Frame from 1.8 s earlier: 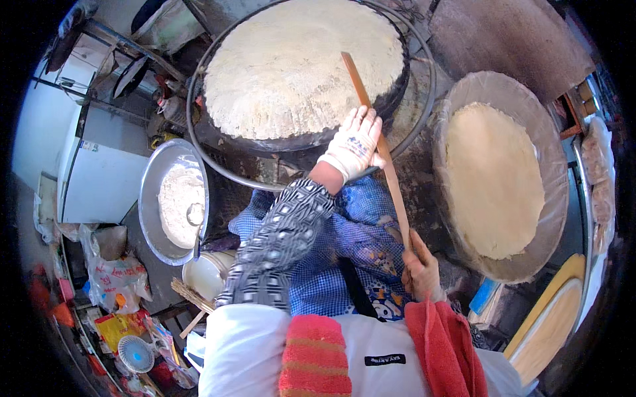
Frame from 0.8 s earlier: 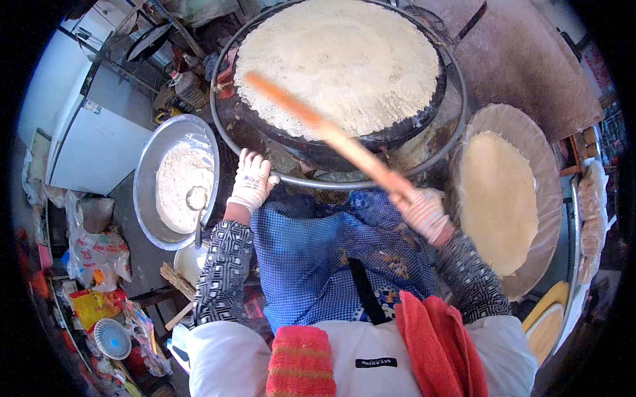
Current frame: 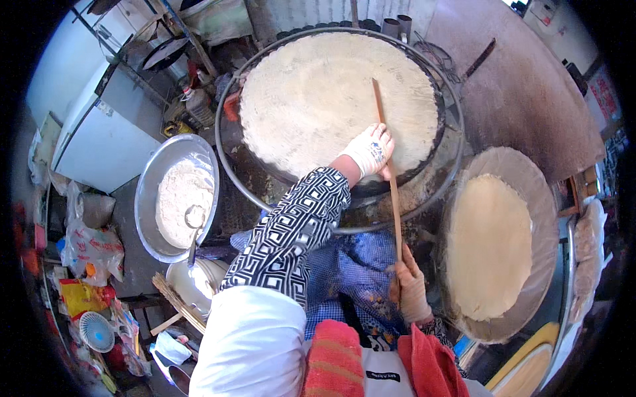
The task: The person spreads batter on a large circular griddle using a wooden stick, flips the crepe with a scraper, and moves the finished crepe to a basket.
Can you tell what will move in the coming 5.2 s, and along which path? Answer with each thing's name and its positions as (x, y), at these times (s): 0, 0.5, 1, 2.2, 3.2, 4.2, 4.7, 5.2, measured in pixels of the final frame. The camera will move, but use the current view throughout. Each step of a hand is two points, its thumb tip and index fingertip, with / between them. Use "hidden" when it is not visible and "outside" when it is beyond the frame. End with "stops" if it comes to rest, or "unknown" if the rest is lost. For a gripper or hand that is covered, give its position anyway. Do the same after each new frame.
flat orange-brown wooden stick: (393, 179) (307, 156) (410, 199) (305, 189) (393, 187) (300, 188) (371, 162) (236, 307)
left hand: (387, 178)/(390, 140) (291, 154)/(287, 120) (403, 225)/(407, 170) (322, 263)/(312, 233) (405, 217)/(410, 154) (265, 195)/(253, 167) (366, 237)/(355, 232) (356, 266)/(350, 262)
right hand: (401, 263)/(402, 247) (339, 223)/(336, 208) (407, 309)/(415, 297) (363, 283)/(366, 259) (396, 291)/(406, 272) (362, 260)/(366, 235) (410, 233)/(410, 212) (262, 358)/(234, 316)

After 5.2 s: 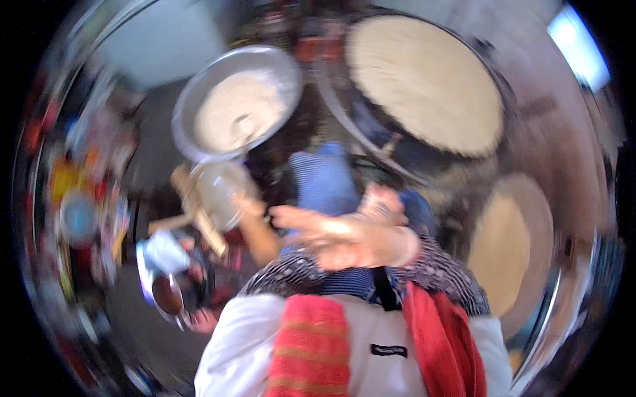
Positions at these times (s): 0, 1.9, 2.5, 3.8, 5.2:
flat orange-brown wooden stick: (256, 230) hidden (223, 227) stops
large thin crepe: (425, 84) (425, 84) (403, 66) (402, 75) (405, 62)
round black rotating griddle: (423, 91) (399, 90) (401, 78) stops
blue scraper: hidden (395, 141) (388, 129) (377, 115) (388, 126)
left hand: (387, 213)/(382, 209) (287, 107)/(293, 83) (405, 210)/(401, 208) (323, 186)/(310, 159) (384, 189)/(393, 166)
right hand: (318, 266)/(287, 217) (411, 141)/(411, 137) (404, 130)/(408, 129) (399, 113)/(399, 112) (410, 127)/(402, 120)

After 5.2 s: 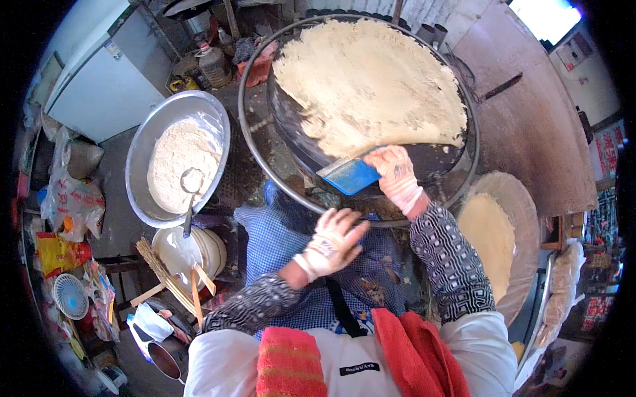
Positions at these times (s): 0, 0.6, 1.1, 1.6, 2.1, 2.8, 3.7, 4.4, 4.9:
large thin crepe: (370, 87) (367, 87) (368, 81) (376, 80) (379, 82) (391, 83) (418, 86) (430, 91) (408, 104)
blue scraper: (350, 174) (320, 146) (295, 122) (305, 110) (312, 106) (320, 97) (342, 77) (364, 83) (429, 187)
left hand: (351, 240)/(358, 216) (283, 186)/(277, 186) (277, 177)/(270, 156) (381, 286)/(387, 270) (287, 215)/(283, 194) (351, 291)/(349, 279) (352, 296)/(351, 291) (352, 300)/(351, 293) (352, 292)/(348, 283)
right hand: (377, 167)/(368, 160) (345, 153)/(341, 140) (322, 132)/(320, 120) (332, 120)/(331, 113) (338, 116)/(336, 109) (343, 108)/(343, 104) (361, 90)/(360, 88) (384, 96)/(387, 93) (436, 200)/(437, 189)

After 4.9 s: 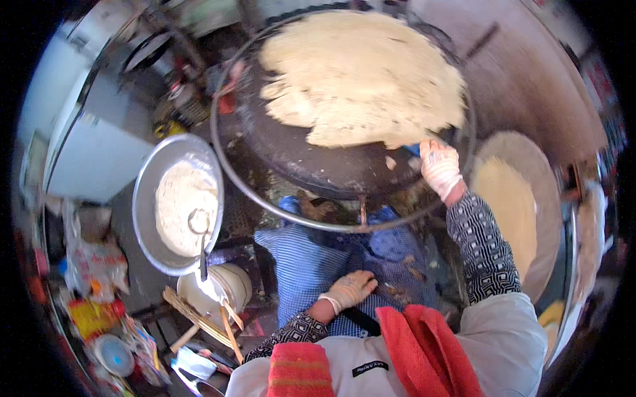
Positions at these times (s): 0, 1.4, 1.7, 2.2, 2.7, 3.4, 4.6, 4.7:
large thin crepe: (363, 77) (325, 85) (332, 95) (348, 116) (533, 166) (495, 214) (494, 219) (494, 219)
blue scraper: (414, 148) (476, 327) (485, 325) stops
left hand: (374, 284)/(369, 276) (301, 120)/(284, 99) (320, 137)/(297, 115) (338, 174)/(328, 149) (275, 201)/(270, 191) (287, 211)/(279, 198) (382, 300)/(380, 279) (377, 307)/(375, 285)
right hand: (428, 160)/(426, 149) (465, 342)/(475, 336) (440, 275)/(439, 269) (434, 147)/(429, 144) (587, 102)/(590, 105) (454, 225)/(452, 226) (398, 357)/(397, 348) (381, 366)/(381, 358)

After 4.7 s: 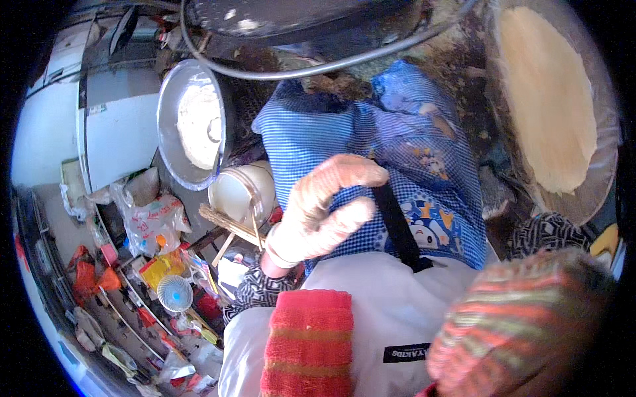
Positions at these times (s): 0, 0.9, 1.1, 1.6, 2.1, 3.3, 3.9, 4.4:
round black rotating griddle: (303, 12) (303, 12) (303, 12) (303, 12) (303, 12) (303, 12) outside outside
dark square wiping cloth: hidden hidden hidden hidden hidden outside outside (293, 13)
left hand: (377, 216)/(382, 179) (385, 233)/(392, 211) (377, 224)/(388, 205) (261, 114)/(269, 111) (248, 133)/(241, 136) (280, 175)/(272, 167) (246, 85)/(246, 73) (433, 94)/(420, 93)
right hand: (400, 282)/(402, 270) (382, 260)/(381, 252) (359, 315)/(356, 309) (459, 204)/(462, 203) (476, 166)/(485, 162) outside (272, 10)/outside (276, 34)/(274, 6)

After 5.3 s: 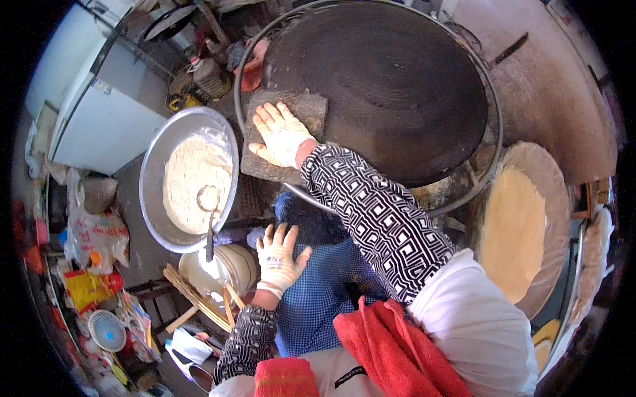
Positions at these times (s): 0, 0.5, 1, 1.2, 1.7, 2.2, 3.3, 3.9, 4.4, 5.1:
dark square wiping cloth: (283, 135) (470, 115) (328, 152) (444, 148) (332, 136) (422, 240) hidden hidden hidden hidden
pale curved wooden stick: (236, 297) (236, 297) (236, 297) (236, 297) (236, 297) (236, 297) (236, 297) (270, 285) (273, 184) (287, 181)
metal ladle: (211, 211) (211, 211) (211, 211) (211, 211) (211, 211) (211, 211) (211, 211) (211, 211) (210, 214) (210, 164)
left hand: (307, 250)/(293, 226) (277, 171)/(274, 163) (410, 269)/(417, 247) (305, 254)/(284, 230) (284, 215)/(268, 201) (402, 275)/(398, 262) (362, 338)/(356, 321) (249, 326)/(261, 328) (224, 228)/(226, 231) (207, 206)/(204, 191)
right hand: (257, 142)/(262, 111) (464, 94)/(482, 92) (306, 162)/(306, 125) (428, 140)/(441, 115) (310, 138)/(323, 109) (418, 287)/(430, 261) (369, 261)/(361, 256) (346, 282)/(342, 280) (317, 275)/(321, 279) (317, 268)/(321, 273)

